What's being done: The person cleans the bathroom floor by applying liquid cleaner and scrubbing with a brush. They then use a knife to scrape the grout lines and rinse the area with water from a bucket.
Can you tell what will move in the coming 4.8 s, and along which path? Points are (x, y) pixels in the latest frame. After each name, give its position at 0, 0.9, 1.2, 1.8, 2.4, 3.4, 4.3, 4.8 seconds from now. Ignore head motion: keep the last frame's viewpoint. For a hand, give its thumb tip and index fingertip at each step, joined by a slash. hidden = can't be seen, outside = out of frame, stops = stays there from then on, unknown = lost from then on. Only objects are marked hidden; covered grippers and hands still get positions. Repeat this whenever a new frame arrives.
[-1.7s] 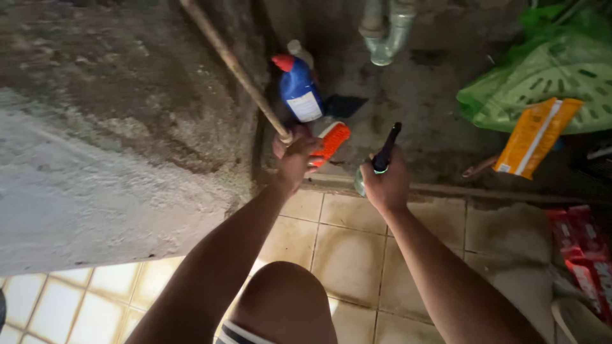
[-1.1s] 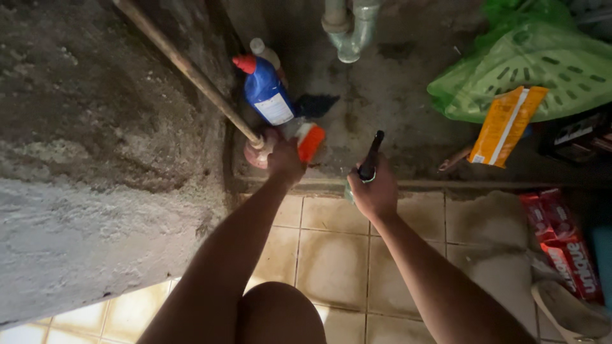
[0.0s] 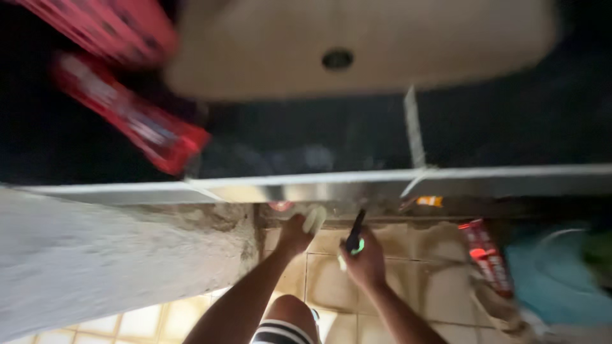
white scrub brush with orange bristles: (314, 221) outside (6, 301) (101, 133) outside outside (67, 168) hidden
green spray bottle with black trigger: (353, 247) outside outside (189, 210) outside outside (203, 163) outside
kitchen knife with black and blue handle: hidden hidden hidden hidden hidden hidden (322, 49) outside
left hand: (313, 230)/(305, 223) outside outside/(67, 297) (267, 280)/(148, 133) (338, 19)/outside outside (283, 166)/(126, 141) outside
right hand: (341, 242)/(353, 238) outside outside (136, 236)/(178, 153) outside outside (348, 92)/(368, 93) outside

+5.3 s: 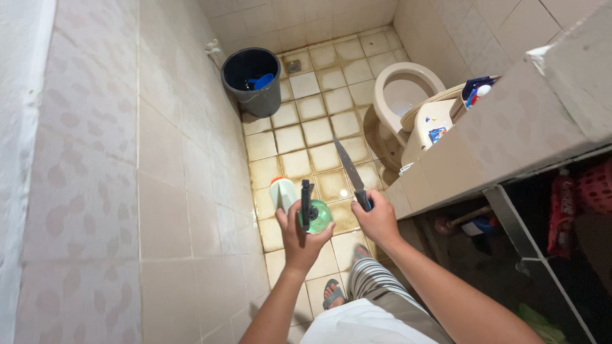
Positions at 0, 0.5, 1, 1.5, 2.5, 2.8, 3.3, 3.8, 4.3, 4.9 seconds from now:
white scrub brush with orange bristles: (283, 197) (259, 130) (229, 86) (236, 38) outside outside outside outside (374, 0) outside
green spray bottle with black trigger: (314, 215) (287, 144) (256, 96) (259, 50) (418, 4) (415, 4) outside outside (376, 16) (353, 13)
kitchen knife with black and blue handle: (354, 178) (324, 113) (281, 70) (277, 35) (477, 55) (481, 78) (467, 60) (412, 29) (388, 56) (386, 48)
beige toilet lid with seat: (442, 99) (442, 99) (442, 99) (442, 99) (442, 99) (444, 97) (434, 85) (425, 65) (417, 95) (415, 85)
left hand: (331, 226)/(305, 202) (304, 152)/(281, 134) (272, 100)/(244, 84) (273, 56)/(251, 39) (418, 18)/outside (411, 18)/outside (401, 1)/outside (382, 3)/outside (378, 26)/(378, 8) (358, 20)/(352, 7)
right hand: (353, 202)/(363, 206) (327, 136)/(335, 137) (289, 90)/(297, 90) (283, 53)/(290, 54) (457, 66)/(471, 71) (456, 90)/(474, 93) (445, 70)/(455, 69) (406, 41)/(411, 40) (388, 67)/(393, 65) (382, 56)/(390, 57)

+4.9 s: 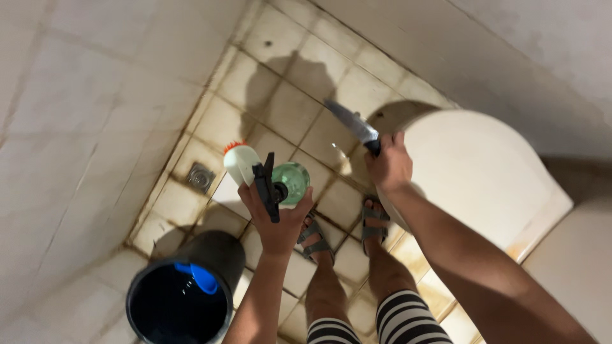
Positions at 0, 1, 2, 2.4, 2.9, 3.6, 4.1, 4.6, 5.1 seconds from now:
white scrub brush with orange bristles: (241, 165) outside outside outside (365, 251) (399, 217) (402, 210) (353, 249) (284, 325)
green spray bottle with black trigger: (285, 186) outside outside outside (400, 280) (430, 250) (435, 243) (389, 274) (329, 312)
kitchen knife with black and blue handle: (357, 128) (250, 290) (321, 300) (407, 221) (466, 174) (502, 175) (505, 190) stops
left hand: (308, 192)/(268, 172) outside outside outside (421, 289)/(387, 263) (447, 260)/(421, 231) (450, 254)/(428, 223) (391, 275)/(373, 255) (334, 335)/(304, 323)
right hand: (366, 156)/(379, 145) (282, 296)/(282, 279) (338, 328)/(349, 316) (418, 252)/(430, 240) (464, 203)/(478, 198) (480, 200)/(498, 202) (444, 262)/(464, 216) (384, 294)/(383, 241) (318, 309)/(314, 284)

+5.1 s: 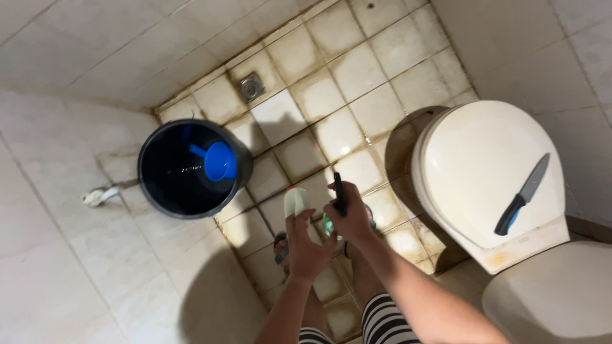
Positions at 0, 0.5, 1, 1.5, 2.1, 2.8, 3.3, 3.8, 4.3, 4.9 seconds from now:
white scrub brush with orange bristles: (295, 204) (239, 245) (229, 266) (230, 268) (229, 273) (237, 261) (240, 257) stops
green spray bottle with black trigger: (337, 215) (325, 259) (310, 277) (310, 282) (318, 280) (323, 279) (325, 284) (326, 284) (327, 281) (334, 277)
left hand: (334, 233)/(313, 211) (272, 271)/(256, 253) (258, 294)/(242, 275) (259, 297)/(245, 278) (261, 303)/(247, 283) (263, 281)/(251, 269) (266, 281)/(256, 269) stops
right hand: (329, 207)/(334, 188) (312, 243)/(320, 240) (298, 263)/(304, 253) (299, 272)/(304, 258) (315, 274)/(311, 259) (304, 267)/(313, 257) (303, 269)/(316, 267) (304, 268)/(315, 264) (306, 263)/(319, 264) (315, 257)/(329, 255)

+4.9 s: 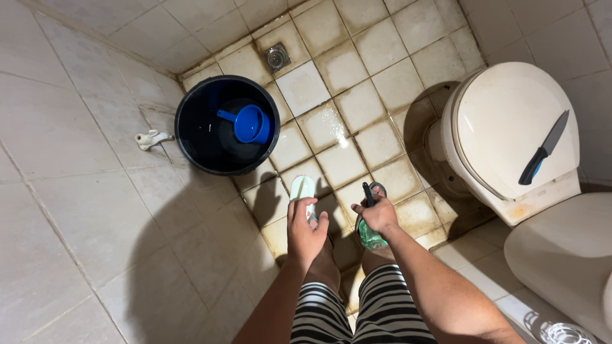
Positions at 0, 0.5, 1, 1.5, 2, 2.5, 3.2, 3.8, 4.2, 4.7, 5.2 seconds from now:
white scrub brush with orange bristles: (302, 192) (301, 193) (309, 192) (325, 158) (318, 135) (326, 113) (304, 111) (315, 108) (312, 109) (306, 120) (300, 117)
green spray bottle with black trigger: (371, 226) (368, 224) (331, 225) (331, 195) (334, 157) (329, 157) (311, 164) (315, 162) (311, 158) stops
left hand: (324, 214)/(315, 202) (325, 215)/(315, 202) (346, 219)/(324, 189) (337, 184)/(331, 172) (341, 158)/(328, 133) (337, 160)/(323, 144) (312, 160)/(303, 155) (317, 159)/(309, 153) (314, 155)/(306, 149) stops
right hand: (354, 207)/(365, 208) (350, 207)/(361, 208) (321, 220)/(327, 182) (346, 166)/(339, 169) (322, 129)/(327, 140) (322, 107)/(321, 110) (305, 121)/(307, 113) (310, 121)/(306, 112) (309, 119)/(305, 115) stops

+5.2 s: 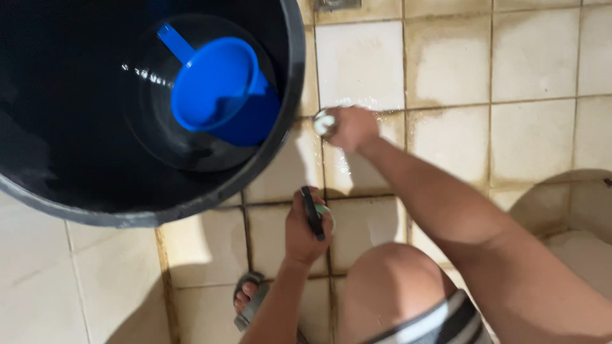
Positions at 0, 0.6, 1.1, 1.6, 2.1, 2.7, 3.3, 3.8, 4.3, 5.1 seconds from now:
white scrub brush with orange bristles: (328, 124) (339, 137) (381, 137) (366, 126) (389, 116) (393, 118) (380, 117) (377, 118) (322, 123) (371, 111)
green spray bottle with black trigger: (318, 214) (314, 218) (325, 216) (330, 208) (332, 205) (339, 202) (350, 200) (344, 199) (336, 207) (329, 200)
left hand: (326, 214)/(313, 194) (324, 213)/(312, 194) (333, 212)/(322, 192) (341, 206)/(330, 184) (342, 204)/(333, 179) (350, 203)/(343, 176) (357, 206)/(352, 176) (353, 203)/(347, 173) (345, 210)/(340, 180) (342, 202)/(335, 180)
right hand: (334, 137)/(332, 117) (340, 150)/(346, 130) (368, 140)/(377, 127) (375, 132)/(378, 116) (373, 129)/(378, 115) (372, 134)/(374, 121) (374, 134)/(378, 116) (373, 133)/(375, 117) (324, 129)/(325, 119) (369, 128)/(372, 107)

